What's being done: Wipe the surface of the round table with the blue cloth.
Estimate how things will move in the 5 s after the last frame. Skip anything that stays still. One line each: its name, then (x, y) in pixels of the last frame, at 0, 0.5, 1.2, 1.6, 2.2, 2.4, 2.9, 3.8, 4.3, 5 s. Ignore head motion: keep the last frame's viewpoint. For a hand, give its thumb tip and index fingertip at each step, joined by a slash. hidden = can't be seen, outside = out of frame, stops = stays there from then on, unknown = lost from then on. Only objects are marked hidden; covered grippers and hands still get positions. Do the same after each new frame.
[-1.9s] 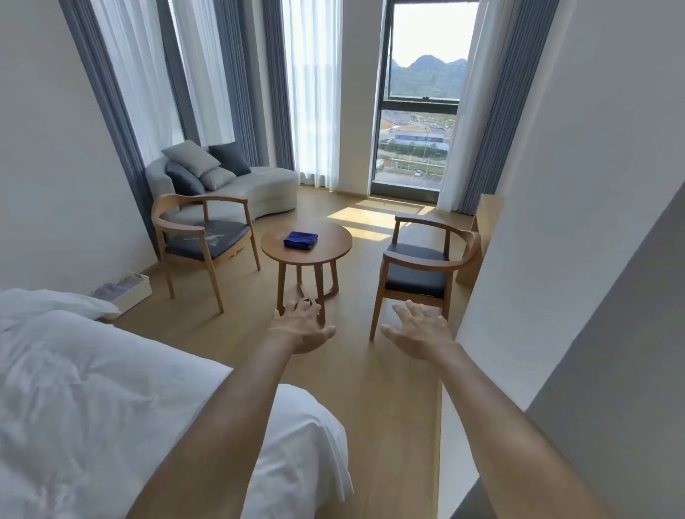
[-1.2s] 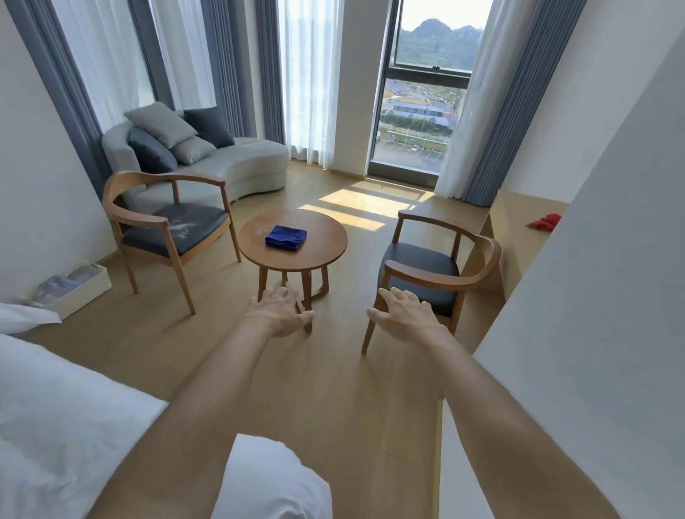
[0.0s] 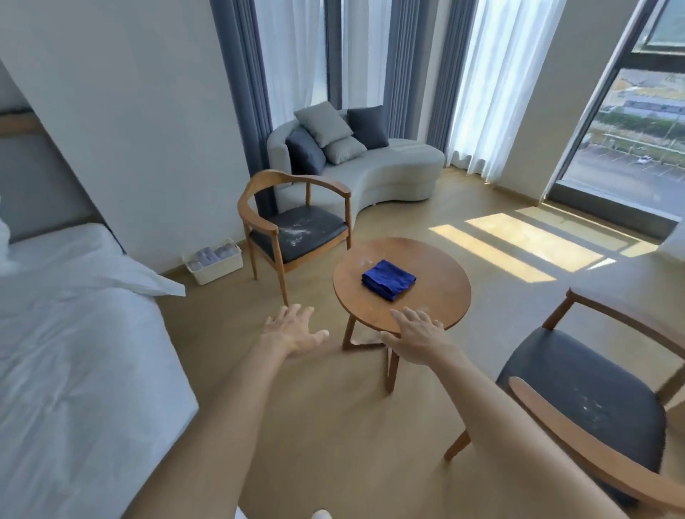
blue cloth: (389, 280) (389, 280) (389, 280) (389, 280) (389, 280) (389, 280) (387, 282) (379, 294) (389, 291) (364, 285)
left hand: (326, 329)/(311, 304) (303, 259)/(292, 247) (356, 226)/(351, 216) (376, 233)/(378, 227) (377, 258)/(383, 254) (382, 263)/(391, 259) (375, 259)/(382, 260) (351, 266)/(355, 263) (349, 256)/(351, 251) (365, 248)/(370, 242)
right hand: (380, 330)/(390, 308) (348, 259)/(358, 249) (388, 235)/(399, 231) (395, 239)/(408, 238) (394, 269)/(404, 267) (407, 278)/(413, 271) (410, 283)/(409, 277) (374, 292)/(374, 280) (378, 283)/(388, 276) (351, 279)/(352, 267)

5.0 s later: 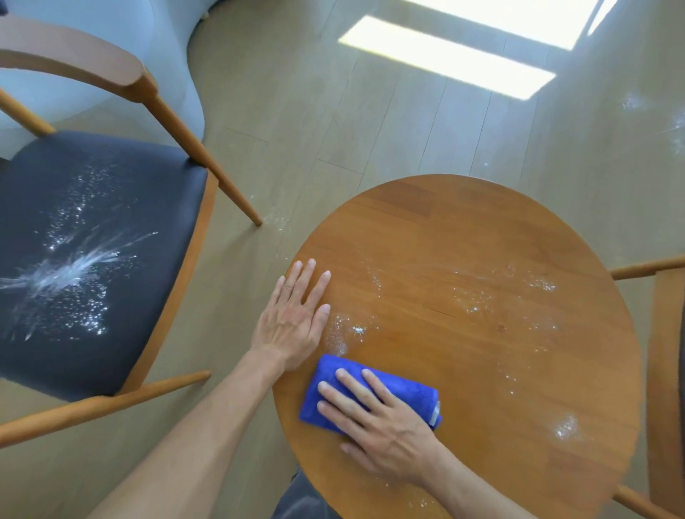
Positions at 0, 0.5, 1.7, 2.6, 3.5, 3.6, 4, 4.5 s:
blue cloth: (370, 399) (433, 277) (468, 274) (553, 392) (535, 350) (474, 342) (478, 404) (445, 379)
left hand: (323, 302)/(323, 267) (331, 282)/(333, 248) (392, 349)/(386, 310) (387, 350)/(386, 309) (385, 348)/(386, 307) (384, 348)/(385, 307) (384, 347)/(389, 309) (295, 377)/(290, 347)
right hand: (346, 438)/(325, 397) (406, 283)/(403, 252) (455, 282)/(455, 254) (526, 375)/(548, 355) (509, 329)/(542, 311) (449, 333)/(473, 307) (459, 420)/(457, 388) (418, 372)/(440, 346)

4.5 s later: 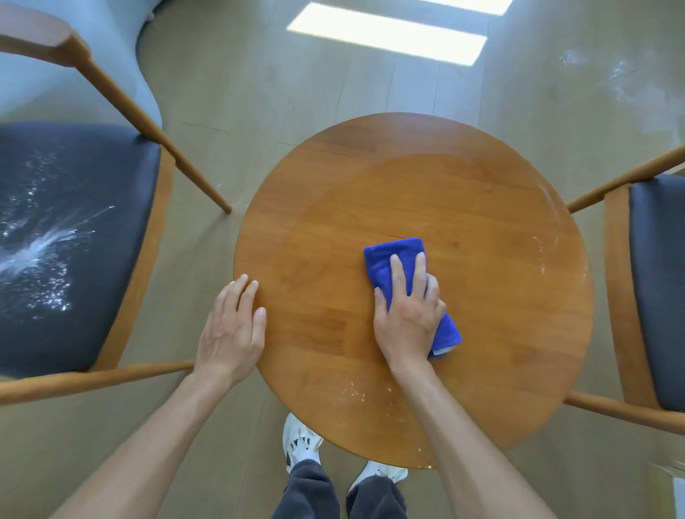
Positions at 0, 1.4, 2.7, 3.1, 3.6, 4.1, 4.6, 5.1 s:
blue cloth: (410, 300) (313, 370) (347, 212) (253, 258) (285, 264) (414, 428) (290, 308) (359, 242)
left hand: (260, 307)/(254, 284) (280, 305)/(288, 281) (368, 223)/(371, 196) (274, 264)/(267, 240) (292, 275)/(301, 252) (441, 461)/(446, 423) (310, 312)/(301, 286) (376, 248)/(373, 226)
right hand: (380, 291)/(398, 263) (266, 373)/(293, 337) (401, 276)/(405, 248) (402, 279)/(407, 250) (410, 276)/(409, 252) (422, 280)/(411, 258) (456, 329)/(454, 298) (445, 327)/(455, 290)

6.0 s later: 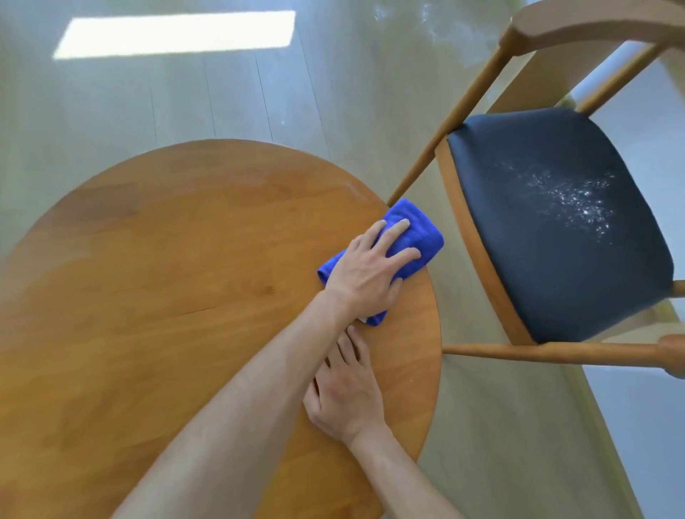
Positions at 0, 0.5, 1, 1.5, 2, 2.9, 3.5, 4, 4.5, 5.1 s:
blue cloth: (383, 260) (281, 198) (368, 255) (288, 270) (349, 334) (256, 513) (327, 484) (163, 517) (330, 408) (297, 380)
left hand: (400, 276)/(413, 250) (305, 201)/(301, 173) (377, 269)/(394, 244) (311, 279)/(311, 249) (351, 351)/(371, 329) (289, 514)/(279, 474) (353, 458)/(327, 444) (190, 495)/(160, 482) (352, 398)/(336, 374) (122, 508)/(105, 464)
right hand: (311, 370)/(311, 349) (303, 366)/(301, 329) (306, 364)/(305, 329) (294, 462)/(296, 412) (297, 461)/(302, 414) (326, 373)/(334, 328) (351, 348)/(333, 320) (355, 345)/(337, 314) (356, 342)/(334, 316) (248, 391)/(256, 345)

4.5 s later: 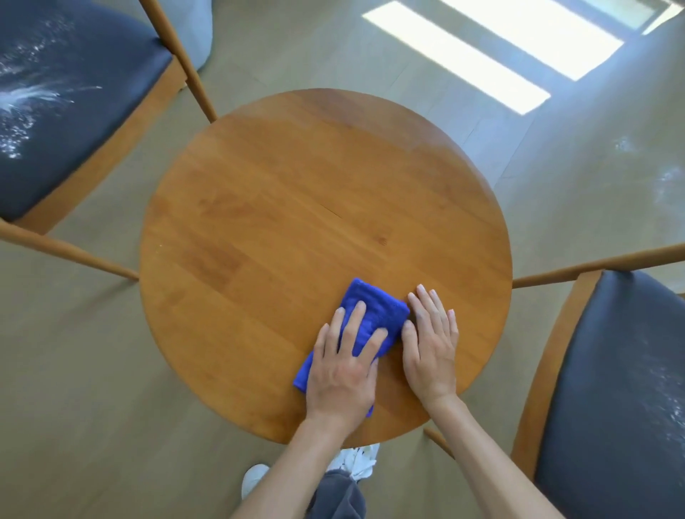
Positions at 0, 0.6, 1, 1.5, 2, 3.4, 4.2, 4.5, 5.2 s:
blue cloth: (353, 347) (353, 307) (241, 319) (340, 194) (255, 149) (433, 312) (447, 183) (416, 318) (464, 372)
left hand: (373, 355)/(377, 330) (208, 270)/(218, 242) (179, 183)/(194, 166) (204, 187)/(206, 164) (230, 273)/(233, 245) (247, 215)/(243, 183) stops
right hand: (413, 322)/(411, 295) (318, 283)/(347, 263) (206, 338)/(197, 313) (314, 192)/(324, 171) (224, 150)/(229, 124) (409, 303)/(427, 279) (422, 180)/(441, 157) (394, 295)/(427, 284) (445, 355)/(474, 336)

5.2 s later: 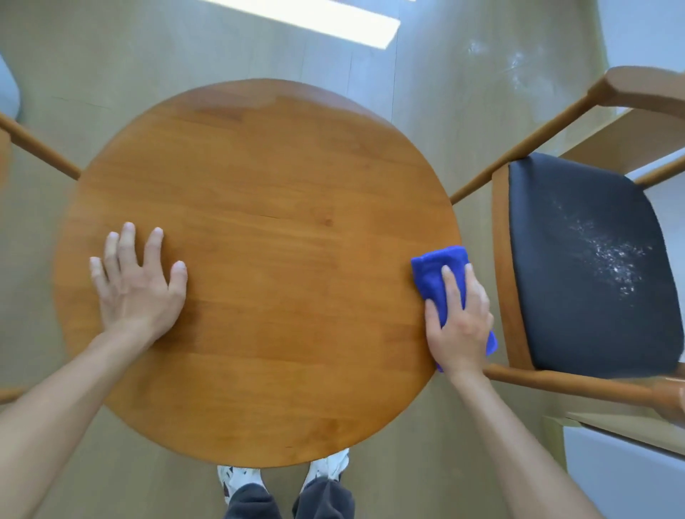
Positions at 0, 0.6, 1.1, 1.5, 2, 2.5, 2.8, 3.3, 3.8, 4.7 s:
blue cloth: (453, 306) (360, 198) (257, 111) (179, 172) (403, 233) (281, 335) (284, 333) (298, 301) (329, 301) (271, 230)
left hand: (178, 262)/(154, 234) (212, 281)/(195, 258) (219, 292)/(202, 261) (217, 286)/(198, 258) (215, 289)/(201, 259) (184, 308)/(176, 267) (191, 327)/(211, 308) (229, 297)/(221, 231) (214, 282)/(269, 220) (170, 138)/(202, 149)
right hand: (431, 300)/(446, 272) (332, 193)/(350, 163) (223, 109)/(238, 73) (166, 194)/(147, 166) (377, 222)/(403, 199) (269, 362)/(253, 327) (266, 371)/(272, 320) (300, 259)/(277, 265) (346, 286)/(316, 269) (375, 291)/(365, 240)

